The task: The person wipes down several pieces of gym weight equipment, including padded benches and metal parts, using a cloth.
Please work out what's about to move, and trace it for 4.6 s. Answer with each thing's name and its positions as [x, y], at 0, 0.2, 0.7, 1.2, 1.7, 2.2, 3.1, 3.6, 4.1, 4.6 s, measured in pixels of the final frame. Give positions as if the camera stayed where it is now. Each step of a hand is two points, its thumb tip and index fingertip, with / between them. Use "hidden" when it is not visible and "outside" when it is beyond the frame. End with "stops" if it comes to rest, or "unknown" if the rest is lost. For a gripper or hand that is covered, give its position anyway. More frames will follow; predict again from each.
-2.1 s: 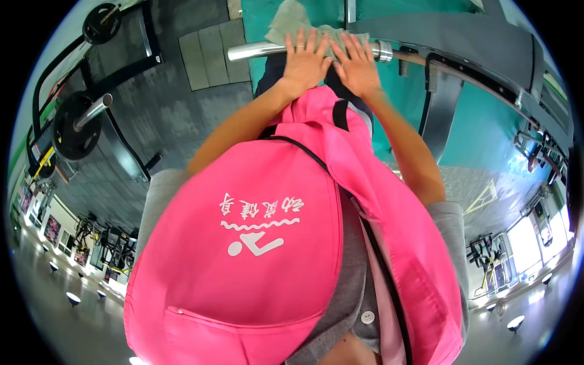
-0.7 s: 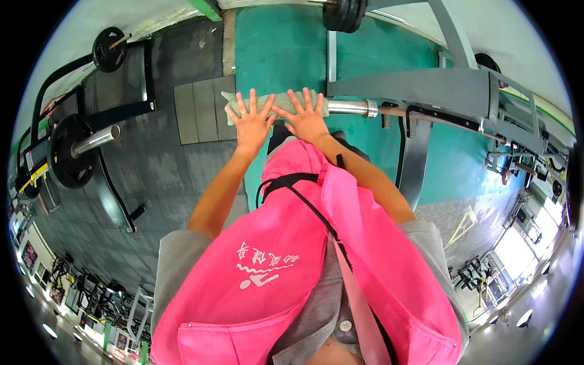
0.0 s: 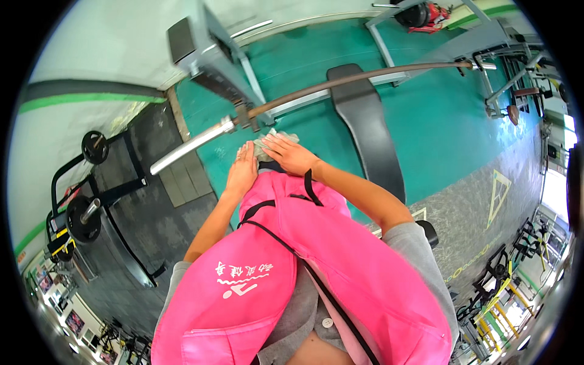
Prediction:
gray-green cleaning cloth: [268, 146] [307, 122] [380, 152] [372, 139] [367, 139] [347, 88] [353, 109] [356, 107] [349, 84] [368, 146]
left hand: [254, 158]/[249, 142] [301, 134]/[297, 116] [368, 168]/[372, 157] [357, 141]/[361, 128] [369, 146]/[363, 136] [347, 91]/[341, 83] [355, 118]/[352, 108] [355, 110]/[351, 100] [347, 86]/[343, 77] [367, 154]/[370, 144]
right hand: [278, 160]/[265, 147] [319, 139]/[310, 121] [377, 168]/[382, 157] [364, 143]/[364, 132] [368, 144]/[366, 135] [346, 91]/[343, 81] [357, 117]/[356, 107] [357, 110]/[354, 100] [348, 85]/[347, 76] [369, 154]/[373, 144]

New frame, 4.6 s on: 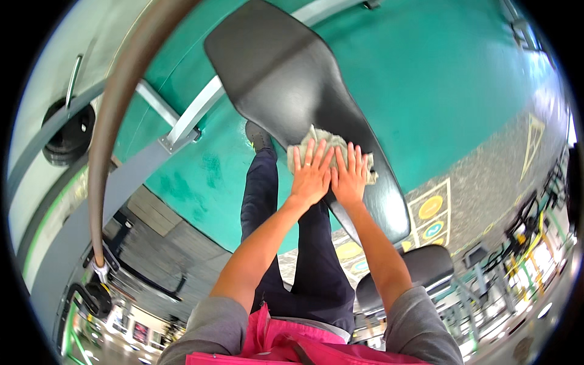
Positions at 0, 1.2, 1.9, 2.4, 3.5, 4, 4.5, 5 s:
gray-green cleaning cloth: [328, 153] [397, 220] [393, 215] [372, 176] [393, 291] [438, 271] [371, 298] [429, 281]
left hand: [328, 170]/[331, 148] [392, 226]/[406, 222] [388, 227]/[403, 221] [361, 173]/[379, 162] [381, 297]/[395, 291] [431, 267]/[445, 266] [354, 308]/[364, 295] [426, 287]/[434, 282]
right hand: [334, 168]/[338, 148] [392, 227]/[405, 223] [387, 228]/[401, 222] [369, 179]/[386, 170] [387, 298]/[397, 294] [439, 277]/[449, 273] [363, 310]/[376, 305] [426, 284]/[433, 275]

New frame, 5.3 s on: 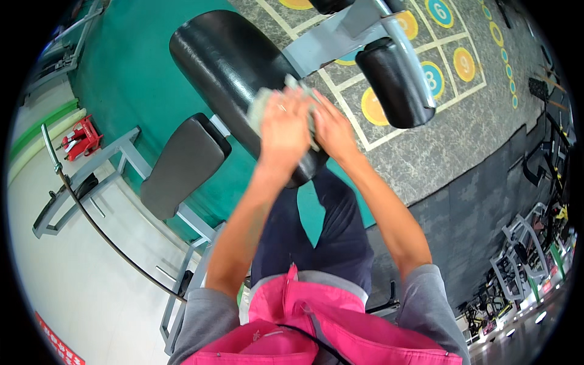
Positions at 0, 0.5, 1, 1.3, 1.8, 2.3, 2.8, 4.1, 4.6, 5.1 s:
gray-green cleaning cloth: [283, 111] [444, 210] [513, 84] hidden hidden hidden hidden hidden hidden hidden
left hand: [305, 115]/[306, 97] [439, 218]/[443, 199] [516, 103]/[506, 77] unknown
right hand: [314, 113]/[308, 99] [450, 214]/[447, 202] [524, 90]/[510, 75] unknown

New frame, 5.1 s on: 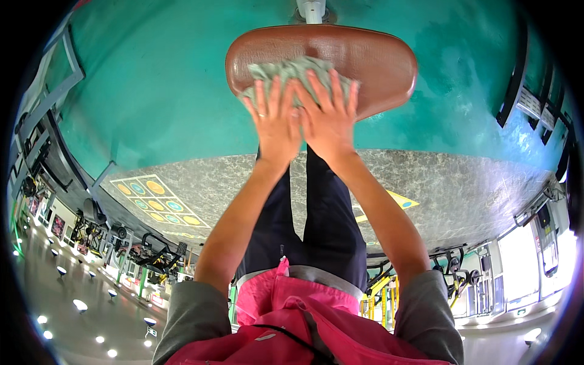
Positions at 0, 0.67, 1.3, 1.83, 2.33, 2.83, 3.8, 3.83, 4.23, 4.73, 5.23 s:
gray-green cleaning cloth: [297, 84] [339, 68] [315, 54] hidden outside hidden hidden hidden hidden [492, 294] [529, 260]
left hand: [296, 107]/[293, 81] [334, 80]/[339, 57] [295, 88]/[298, 58] unknown
right hand: [300, 110]/[296, 84] [336, 83]/[344, 59] [309, 95]/[312, 57] unknown

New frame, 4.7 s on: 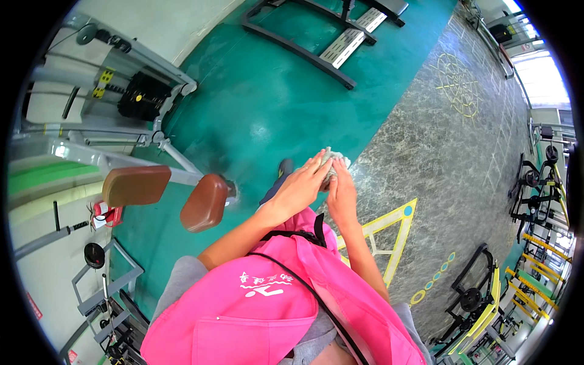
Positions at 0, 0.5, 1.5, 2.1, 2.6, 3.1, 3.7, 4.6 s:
gray-green cleaning cloth: [332, 164] [406, 74] [389, 3] outside outside outside [391, 7] outside
left hand: [316, 180]/[329, 158] [398, 78]/[407, 67] [391, 8]/[387, 2] outside outside outside [399, 9]/[391, 6] outside
right hand: [333, 177]/[334, 161] [410, 83]/[409, 74] [390, 6]/[386, 1] outside outside outside [400, 11]/[391, 6] outside

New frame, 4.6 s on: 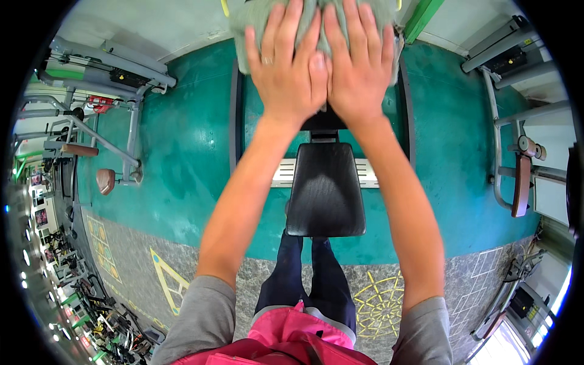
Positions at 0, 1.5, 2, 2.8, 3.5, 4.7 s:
gray-green cleaning cloth: [318, 32] [478, 306] [519, 265] [527, 210] [523, 172] [522, 178]
left hand: [320, 59]/[313, 21] [479, 303]/[480, 297] [516, 259]/[517, 254] [522, 205]/[521, 197] [523, 166]/[523, 157] [523, 168]/[524, 159]
right hand: [319, 60]/[320, 23] [483, 306]/[483, 304] [521, 277]/[523, 272] [531, 214]/[531, 209] [522, 168]/[523, 159] [523, 171]/[523, 162]

